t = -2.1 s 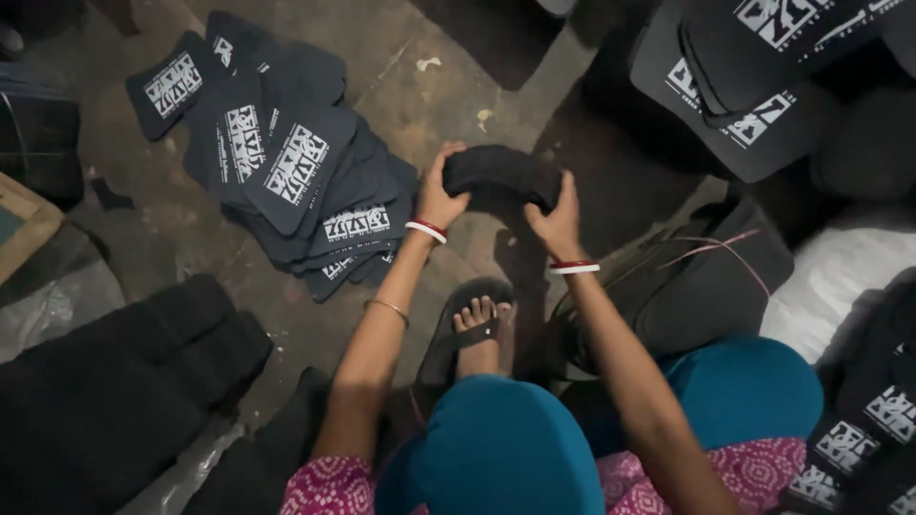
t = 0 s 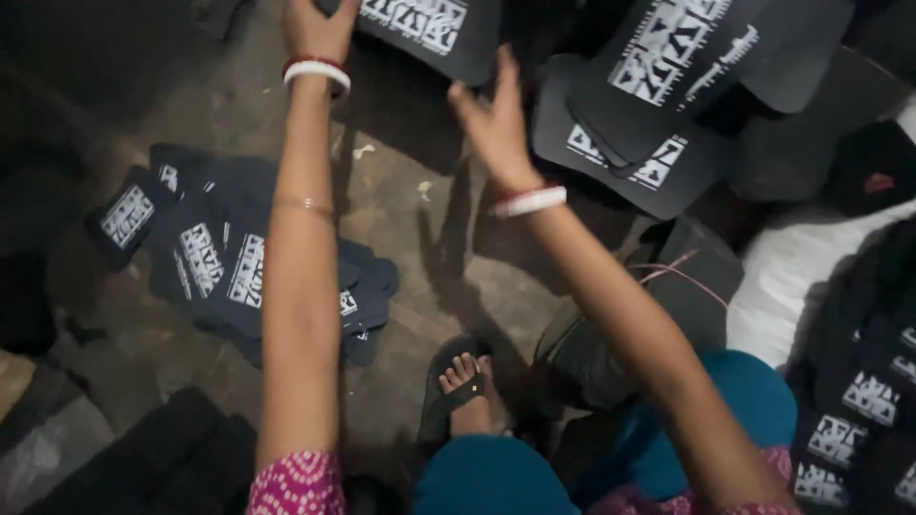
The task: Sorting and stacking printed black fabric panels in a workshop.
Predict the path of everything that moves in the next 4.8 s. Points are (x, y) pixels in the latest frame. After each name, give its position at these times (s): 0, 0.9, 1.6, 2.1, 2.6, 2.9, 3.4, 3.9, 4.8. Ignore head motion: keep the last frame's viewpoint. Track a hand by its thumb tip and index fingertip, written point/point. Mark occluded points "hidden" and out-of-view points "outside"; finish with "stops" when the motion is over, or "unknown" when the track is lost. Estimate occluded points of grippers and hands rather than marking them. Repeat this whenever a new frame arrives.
squared stack of printed black panels: (415, 26) outside stops
left hand: (352, 0)/outside (690, 195)/(686, 138) (568, 363)/(573, 328) (454, 283)/(472, 264) (585, 316)/(573, 309) (624, 315)/(627, 307) (724, 373)/(695, 318) (660, 297)/(663, 261) (745, 507)/(791, 485)
right hand: (456, 94)/(498, 50) (640, 291)/(643, 272) (628, 292)/(632, 276) (659, 308)/(697, 302) (724, 291)/(750, 293) (764, 272)/(779, 275) (753, 296)/(762, 309) unknown

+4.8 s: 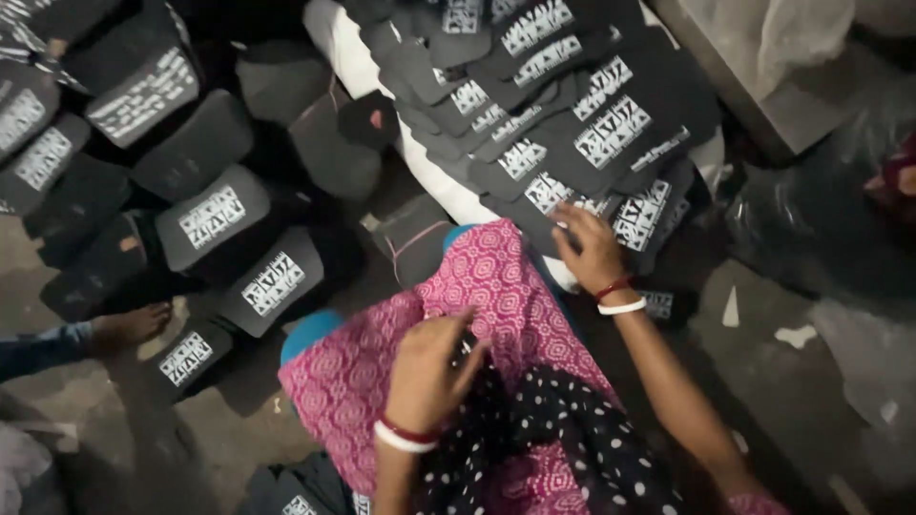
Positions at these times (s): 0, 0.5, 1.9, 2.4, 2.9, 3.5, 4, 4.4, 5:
loose bunch of printed black panels: (623, 122) (625, 131) (671, 188) (664, 185) (660, 188) (726, 137) (701, 184) (763, 154) (621, 223)
left hand: (484, 348)/(471, 313) (579, 392)/(563, 395) (577, 369)/(576, 367) (573, 365)/(574, 361) (577, 361)/(577, 360) (564, 342)/(571, 344) (610, 269)/(610, 234) (595, 251)/(605, 217) (521, 191)/(519, 177)
right hand: (559, 234)/(561, 213) (626, 156)/(686, 147) (681, 197)/(699, 186) (680, 201)/(702, 200) (659, 213)/(677, 198) (731, 167)/(742, 144) (705, 215)/(708, 204) (773, 181)/(772, 180) (625, 260)/(631, 242)

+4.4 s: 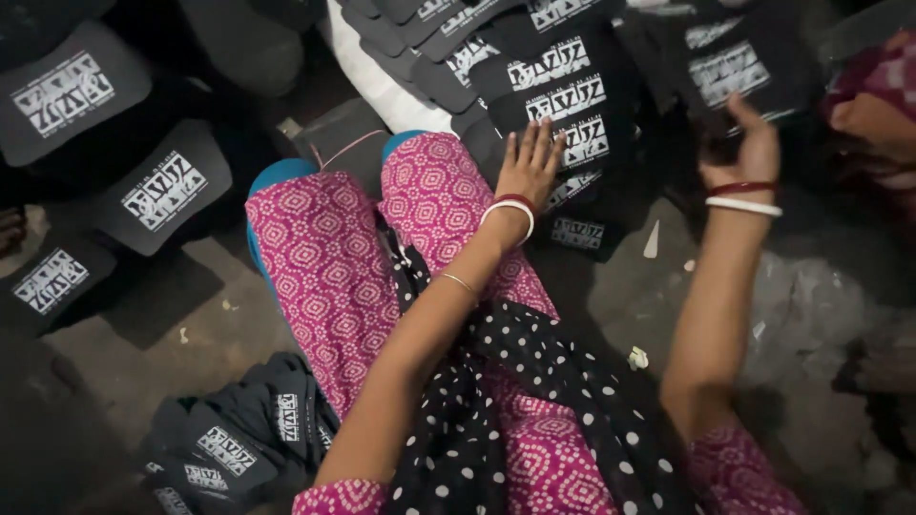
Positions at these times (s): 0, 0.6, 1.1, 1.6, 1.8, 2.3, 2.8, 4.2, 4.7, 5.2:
loose bunch of printed black panels: (730, 64) (579, 135) (571, 134) (579, 115) (572, 115) (570, 102) (573, 146) (499, 202) (464, 231) (461, 230)
left hand: (547, 168)/(561, 130) (474, 87)/(473, 71) (537, 145)/(525, 106) (535, 141)/(527, 107) (536, 131)/(522, 114) (420, 157)/(402, 135) (227, 129)/(135, 108) (354, 152)/(385, 140) outside outside
right hand: (733, 96)/(732, 96) (578, 177)/(586, 159) (585, 161)/(585, 154) (570, 141)/(566, 137) (587, 134)/(571, 125) (574, 134)/(569, 131) (581, 175)/(582, 162) (539, 238)/(533, 208) (501, 249)/(494, 215) (498, 243)/(495, 218)

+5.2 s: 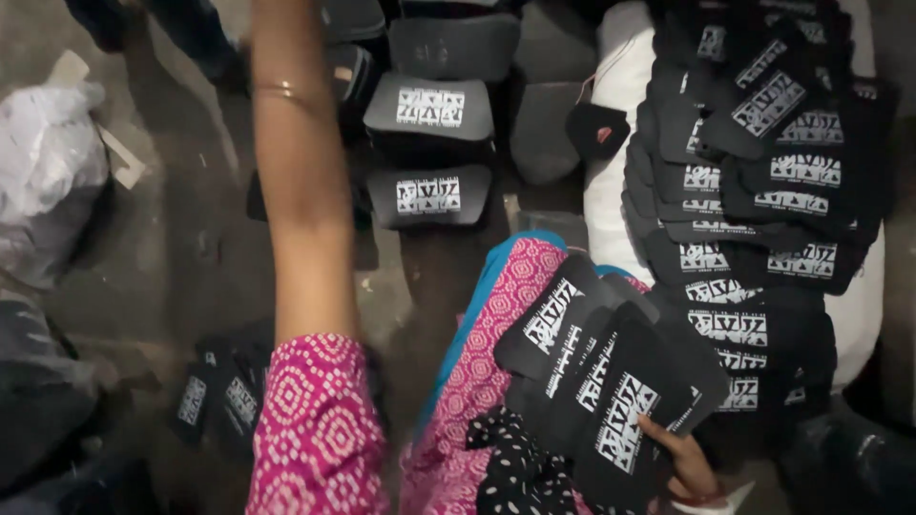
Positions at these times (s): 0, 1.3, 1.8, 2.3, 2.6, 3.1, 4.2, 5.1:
loose bunch of printed black panels: (608, 379) (611, 380) (620, 379) (627, 373) (620, 372) (646, 376) (505, 345) (531, 336)
thin stack of printed black panels: hidden (403, 129) (429, 159) (431, 221) stops
left hand: (445, 29)/outside (399, 160)/(380, 145) (419, 172)/(381, 155) (566, 322)/(546, 287) (541, 308)/(530, 258) (560, 333)/(558, 336) (425, 320)/(423, 337) (488, 289)/(484, 304)
right hand: (642, 422)/(644, 393) (649, 427)/(651, 392) (653, 427)/(652, 394) (652, 418)/(654, 379) (653, 418)/(655, 371) (686, 431)/(683, 402) (565, 340)/(554, 329) (595, 324)/(566, 309)

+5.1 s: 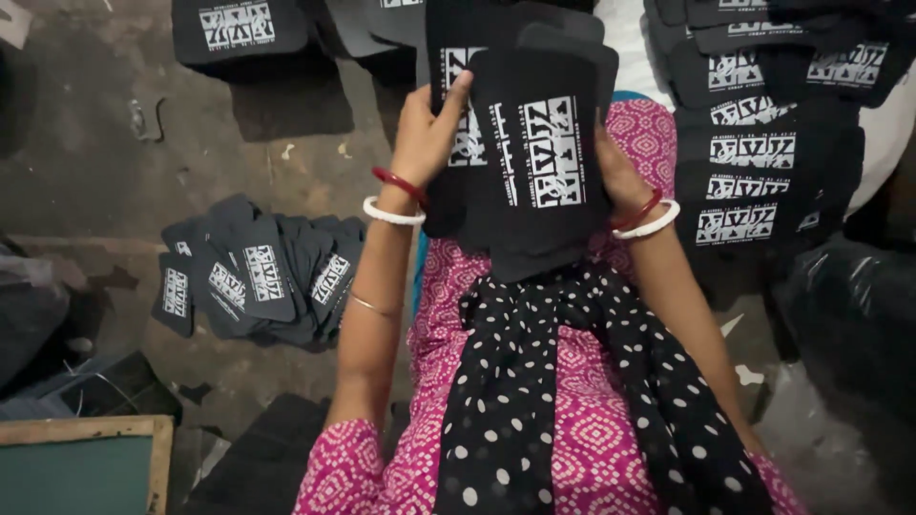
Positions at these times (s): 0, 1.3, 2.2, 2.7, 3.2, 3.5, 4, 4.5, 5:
loose bunch of printed black panels: (522, 143) (532, 137) (504, 136) (550, 119) (523, 144) (466, 151) (434, 174) (374, 141) (367, 116)
left hand: (471, 81)/(467, 108) (471, 108)/(449, 87) (427, 132)/(435, 125) (337, 125)/(342, 108) (477, 144)/(422, 106) (439, 142)/(448, 128) (402, 169)/(439, 146) (364, 143)/(390, 116) (370, 133)/(387, 107)
right hand: (594, 120)/(559, 115) (575, 136)/(563, 115) (546, 131)/(543, 114) (592, 122)/(590, 93) (549, 140)/(554, 107) (470, 155)/(483, 78) (420, 142)/(424, 86) (431, 138)/(427, 100) (417, 132)/(369, 94)

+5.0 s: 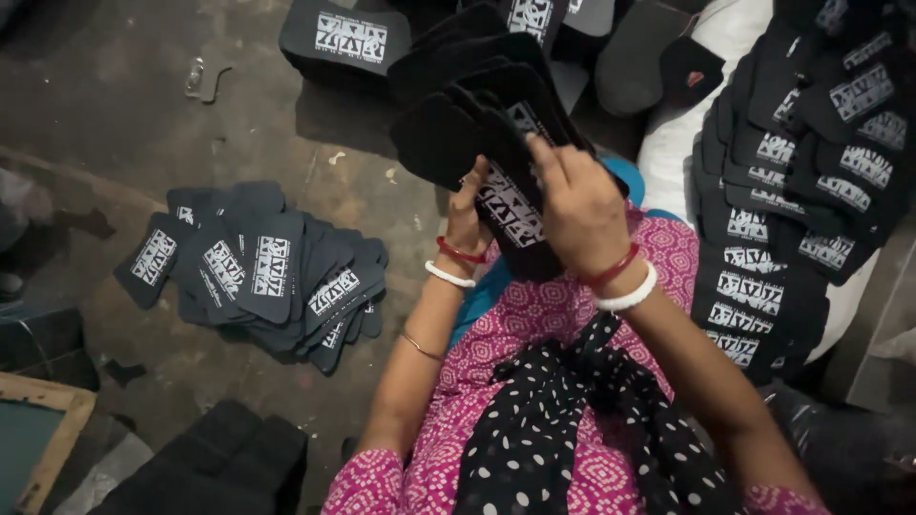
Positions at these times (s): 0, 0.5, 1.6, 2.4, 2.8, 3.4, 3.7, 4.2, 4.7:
loose bunch of printed black panels: (498, 150) (509, 147) (527, 156) (497, 126) (532, 126) (530, 123) (543, 140) (507, 142) (505, 139)
left hand: (480, 164)/(498, 150) (473, 154)/(491, 132) (457, 135)/(521, 112) (414, 118)/(480, 88) (466, 116)/(544, 97) (480, 114)/(518, 100) (498, 113)/(539, 101) (442, 109)/(482, 92) (430, 116)/(472, 93)
right hand: (551, 181)/(533, 136) (552, 121)/(549, 41) (556, 122)/(549, 81) outside (542, 88)/(556, 37) (590, 69)/(590, 69) (610, 44)/(592, 71) outside (515, 106)/(529, 99)

